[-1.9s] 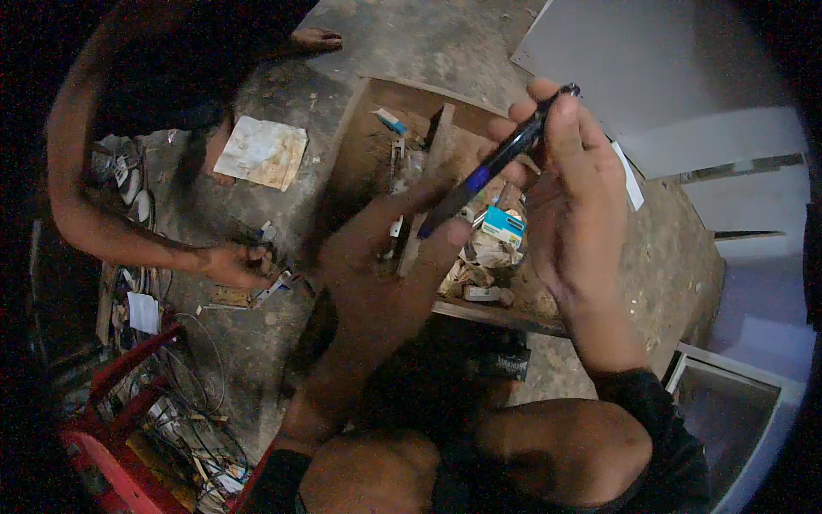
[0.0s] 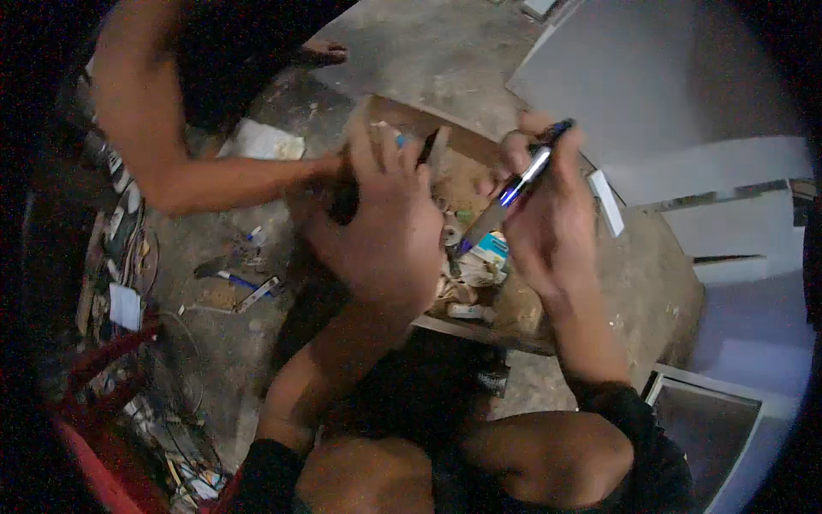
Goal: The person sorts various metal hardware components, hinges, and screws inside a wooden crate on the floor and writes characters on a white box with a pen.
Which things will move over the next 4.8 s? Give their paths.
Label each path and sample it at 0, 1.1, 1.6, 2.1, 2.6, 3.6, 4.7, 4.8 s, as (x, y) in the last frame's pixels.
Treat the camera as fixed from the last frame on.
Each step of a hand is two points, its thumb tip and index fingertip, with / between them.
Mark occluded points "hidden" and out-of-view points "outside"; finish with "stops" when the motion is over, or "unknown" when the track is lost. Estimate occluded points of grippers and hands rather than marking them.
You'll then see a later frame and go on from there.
black and blue pen: (514, 189) (558, 164) (503, 167) (463, 193) (448, 208) (543, 177) (523, 214) (531, 240)
left hand: (275, 195)/(363, 119) (299, 193)/(414, 132) (457, 241)/(438, 143) (452, 215)/(438, 173) (416, 151)/(416, 157) (352, 191)/(413, 128) (308, 193)/(409, 139) (306, 195)/(407, 141)
right hand: (574, 134)/(510, 116) (597, 133)/(533, 206) (510, 201)/(479, 178) (479, 190)/(452, 244) (449, 164)/(431, 237) (591, 152)/(532, 187) (602, 227)/(552, 196) (613, 230)/(562, 202)

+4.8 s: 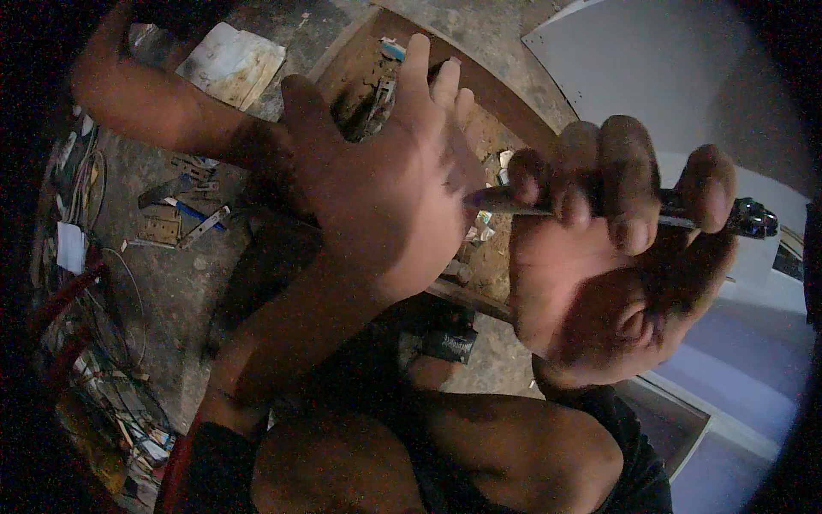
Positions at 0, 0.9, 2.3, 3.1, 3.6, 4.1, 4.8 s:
black and blue pen: (629, 207) (560, 139) (535, 135) (553, 124) (582, 119) (525, 87) hidden
left hand: (291, 86)/(443, 47) (300, 86)/(425, 41) (283, 76)/(365, 53) (338, 52)/(429, 39) (391, 80)/(442, 72) (423, 108)/(429, 92) (334, 44)/(441, 29)
right hand: (723, 230)/(692, 176) (638, 141)/(599, 121) (581, 129)/(561, 112) (604, 135)/(587, 116) (645, 136)/(629, 115) (641, 117)/(617, 94) (627, 122)/(609, 110)

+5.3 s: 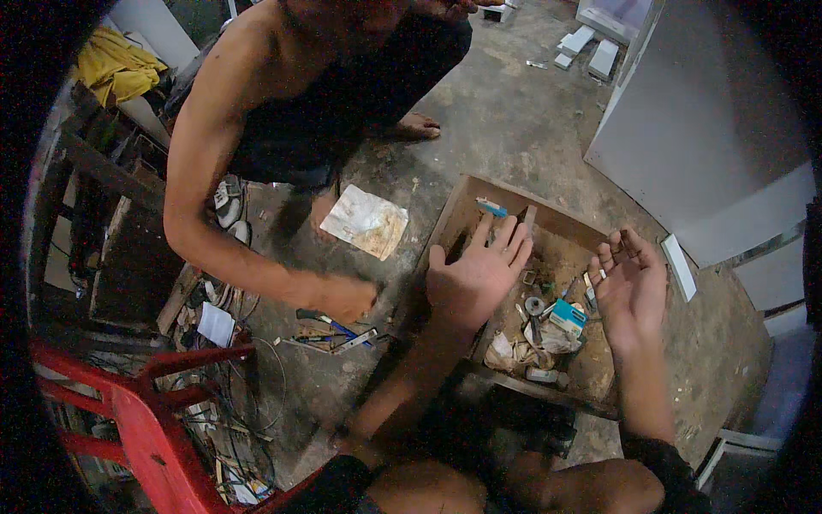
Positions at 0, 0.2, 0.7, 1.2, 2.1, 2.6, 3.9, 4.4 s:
teal and white cardboard box: (568, 317) (568, 317) (568, 317) (568, 317) (568, 317) (552, 319) (552, 338) (552, 338)
small clear plastic bag of hardware: hidden hidden hidden (501, 254) (501, 254) (501, 254) (488, 258) (509, 223)
left hand: (436, 234)/(495, 209) (436, 237)/(495, 212) (452, 274)/(500, 244) (516, 371)/(511, 352) (509, 371)/(501, 363) (511, 356)/(503, 334) (517, 355)/(506, 351) (518, 359)/(507, 356)
right hand: (636, 233)/(626, 230) (634, 233)/(625, 231) (629, 246)/(621, 246) (565, 333)/(573, 312) (526, 360)/(531, 349) (551, 332)/(560, 300) (510, 259)/(500, 249) (514, 220)/(516, 210)

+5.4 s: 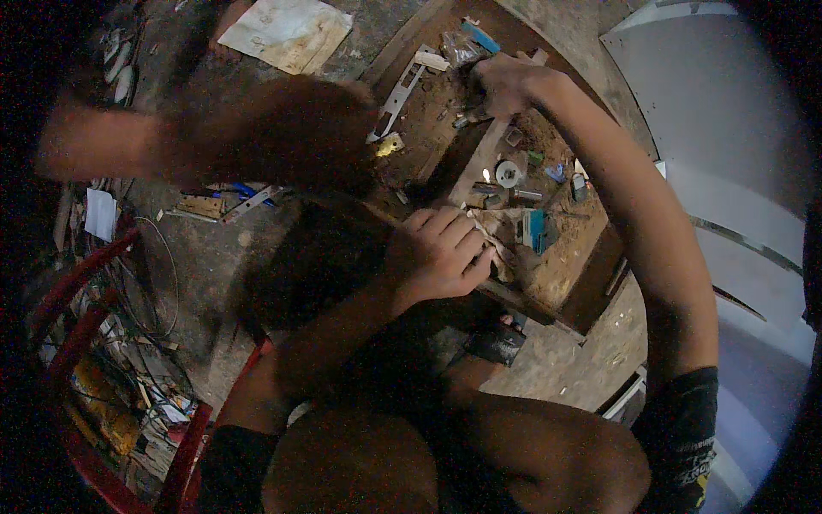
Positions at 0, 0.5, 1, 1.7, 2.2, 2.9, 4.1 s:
long slotted metal lock plate: (401, 96) (401, 96) (401, 96) (401, 96) (401, 96) hidden (442, 90)
right hand: (485, 105)/(481, 88) (479, 110)/(469, 95) (494, 70)/(509, 53) (473, 92)/(473, 89) (455, 87)/(454, 85) (433, 99)/(410, 90) (456, 71)/(442, 75)

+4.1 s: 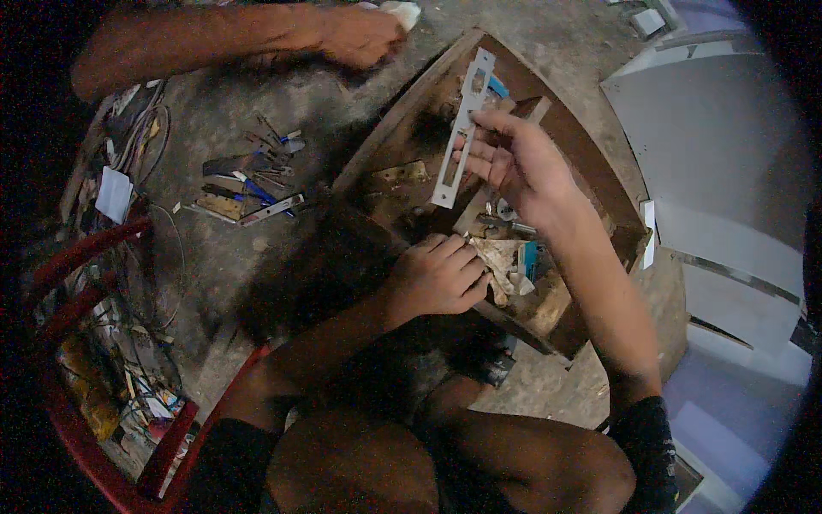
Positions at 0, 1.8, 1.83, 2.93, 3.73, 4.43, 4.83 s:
long slotted metal lock plate: (462, 128) (316, 132) stops
small narrow blue and white box: (496, 85) hidden hidden hidden (531, 145) (416, 141) (416, 141)
right hand: (479, 114)/(466, 116) (450, 189)/(455, 168) (454, 177)/(462, 154) (465, 107)/(480, 88) (504, 173)/(501, 142) (457, 123)/(464, 118) (455, 150)/(450, 153)

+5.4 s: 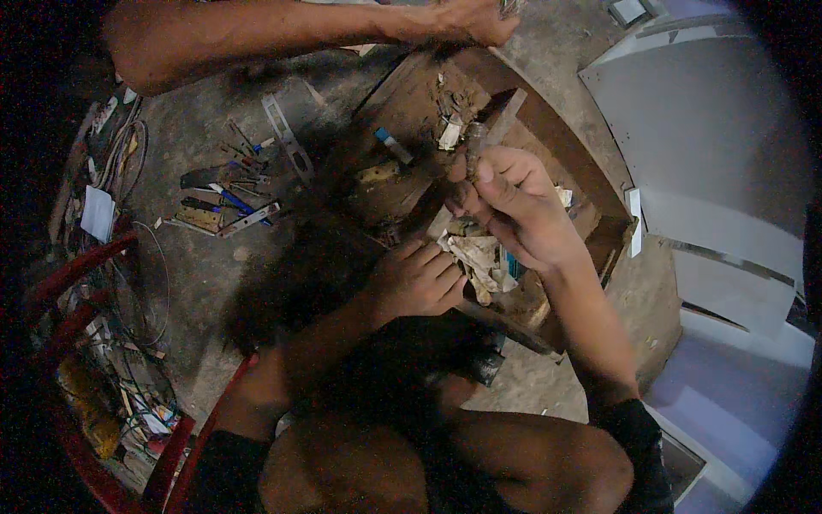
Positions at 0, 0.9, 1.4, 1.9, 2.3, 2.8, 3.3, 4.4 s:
small narrow blue and white box: (393, 145) (393, 145) (393, 145) (393, 145) (393, 145) (393, 145) (386, 176) (365, 215)
small rusty metal fitting: (474, 144) (490, 111) hidden hidden hidden hidden hidden hidden
right hand: (477, 169)/(463, 193) (471, 112)/(476, 108) (413, 195)/(382, 165) (422, 186)/(412, 170) (419, 189)/(420, 173) (431, 133)/(443, 116) (413, 163)/(411, 134) (487, 202)/(488, 180)

